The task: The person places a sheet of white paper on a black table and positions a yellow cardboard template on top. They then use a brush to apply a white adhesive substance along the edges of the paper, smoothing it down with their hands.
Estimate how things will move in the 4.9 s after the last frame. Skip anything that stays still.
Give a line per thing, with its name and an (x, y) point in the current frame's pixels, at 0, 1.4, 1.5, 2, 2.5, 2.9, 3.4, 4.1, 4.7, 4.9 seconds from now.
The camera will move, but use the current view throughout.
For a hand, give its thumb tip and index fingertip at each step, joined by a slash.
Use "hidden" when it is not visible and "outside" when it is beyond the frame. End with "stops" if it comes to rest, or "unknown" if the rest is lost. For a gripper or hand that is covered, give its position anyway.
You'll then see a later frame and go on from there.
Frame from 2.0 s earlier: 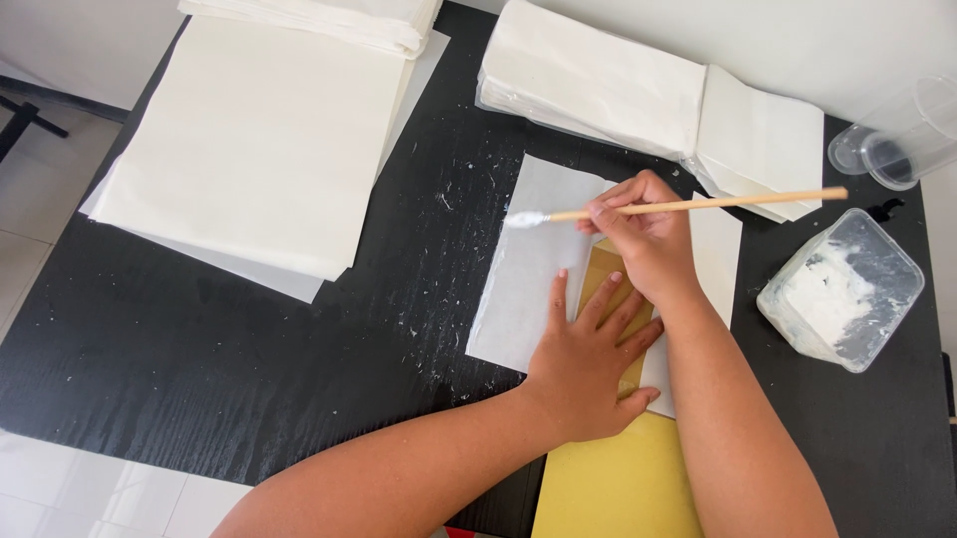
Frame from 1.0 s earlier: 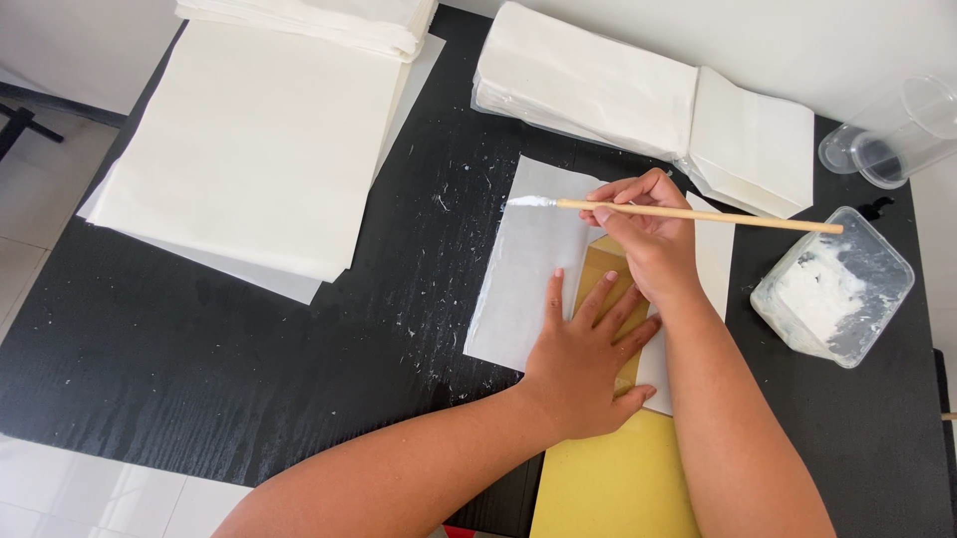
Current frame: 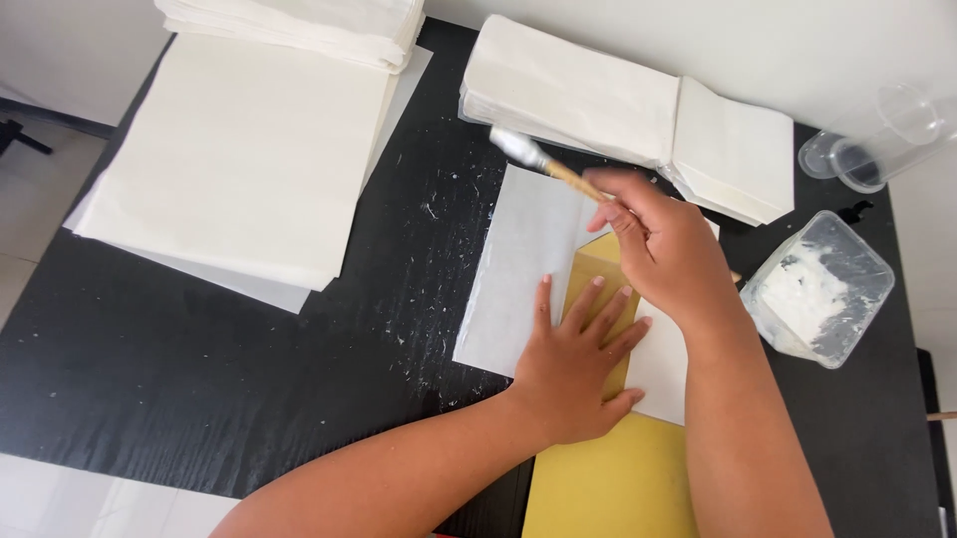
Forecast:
wooden glue brush: (616, 206) (612, 229) (617, 222) (623, 214) (627, 214) (629, 223) (630, 213) (646, 201) (639, 200) (632, 207)
right hand: (613, 207)/(590, 184) (583, 233)/(568, 223) (585, 231)/(571, 217) (586, 223)/(578, 207) (592, 213)/(585, 204) (592, 217)/(587, 217) (594, 205)/(590, 202) (602, 206)/(594, 193) (600, 200)/(591, 187) (593, 206)/(586, 194)

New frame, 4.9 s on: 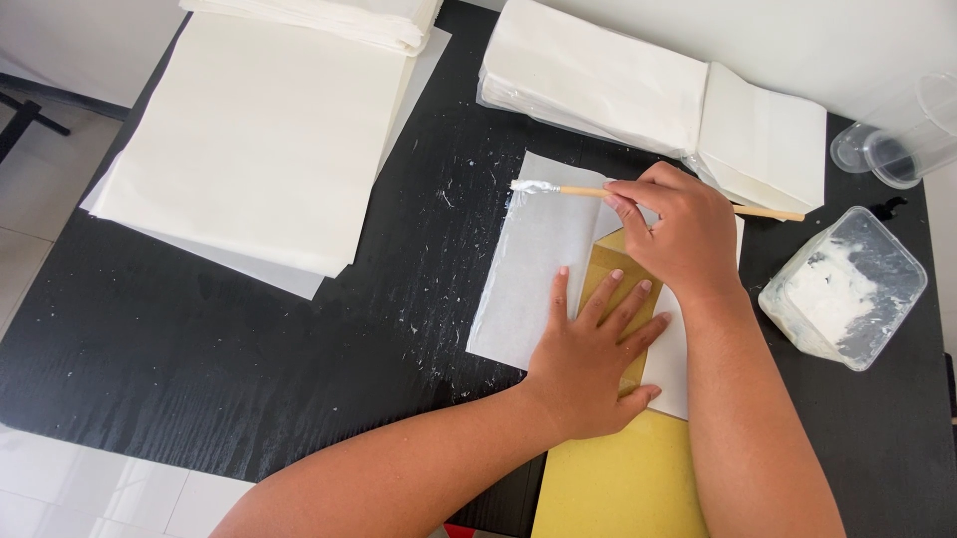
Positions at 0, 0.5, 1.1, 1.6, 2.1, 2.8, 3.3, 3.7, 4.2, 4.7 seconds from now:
right hand: (616, 198)/(609, 185) (605, 203)/(602, 189) (607, 197)/(602, 190) (608, 196)/(601, 188) (626, 187)/(620, 178) (619, 190)/(609, 184) (619, 187)/(610, 187) (635, 182)/(620, 174) (620, 185)/(606, 172) (621, 183)/(607, 171)

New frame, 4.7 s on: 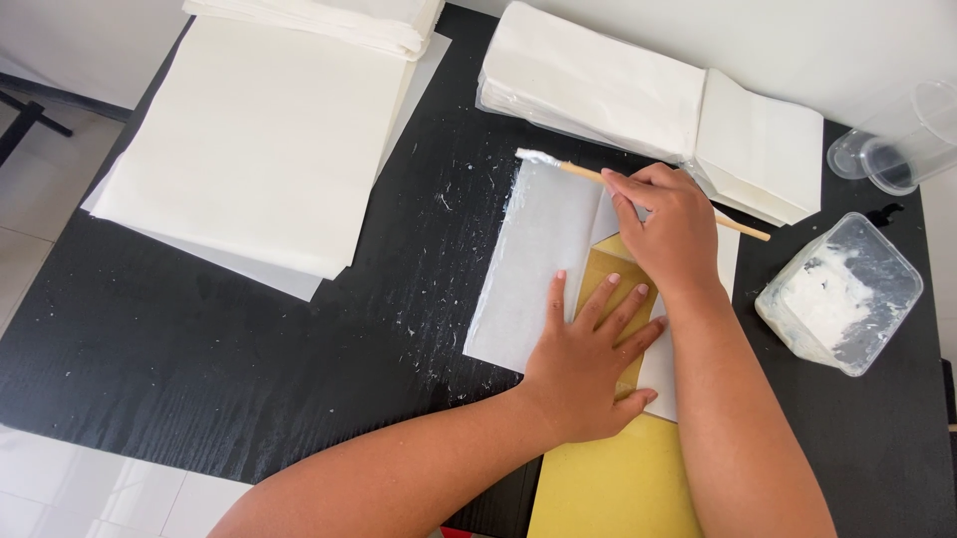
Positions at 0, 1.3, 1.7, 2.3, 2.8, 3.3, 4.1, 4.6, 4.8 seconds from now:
wooden glue brush: (643, 193) (644, 189) (647, 197) (647, 192) (646, 192) (664, 196) (660, 188) (643, 206) (644, 203)
right hand: (616, 187)/(602, 175) (613, 186)/(598, 174) (618, 193)/(606, 185) (618, 184)/(611, 176) (617, 184)/(607, 177) (633, 186)/(623, 179) (630, 177)/(621, 168) (615, 191)/(605, 194) (619, 189)/(608, 187)

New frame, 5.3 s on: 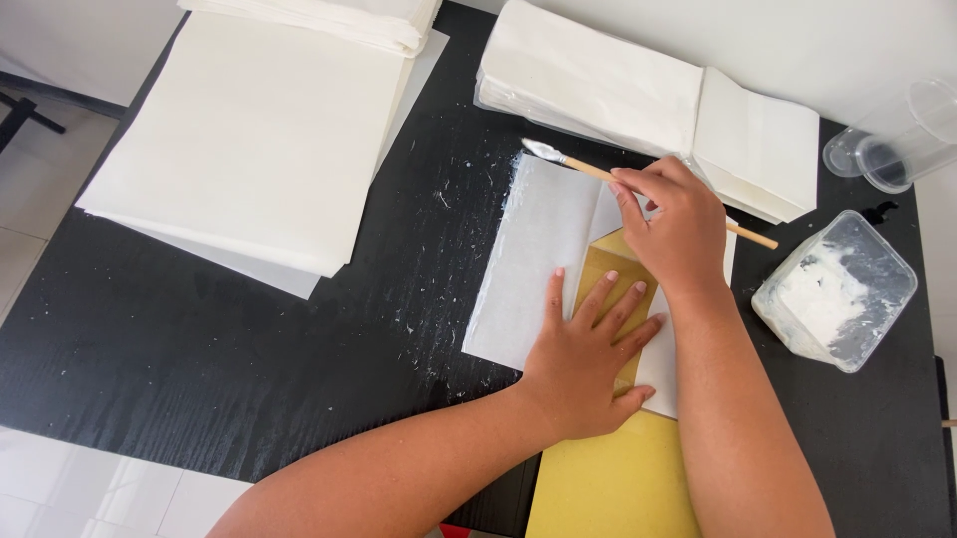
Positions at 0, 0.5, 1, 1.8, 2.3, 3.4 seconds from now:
wooden glue brush: (649, 193) (640, 196) (644, 199) (637, 197) (855, 205) outside
left hand: (656, 389)/(659, 316) (656, 390)/(662, 314) (657, 389)/(661, 316) (655, 389)/(658, 316) (653, 399)/(666, 324) (660, 396)/(677, 326)
right hand: (619, 183)/(614, 174) (612, 185)/(603, 178) (613, 187)/(606, 182) (614, 188)/(598, 174) (825, 193)/(819, 183) outside

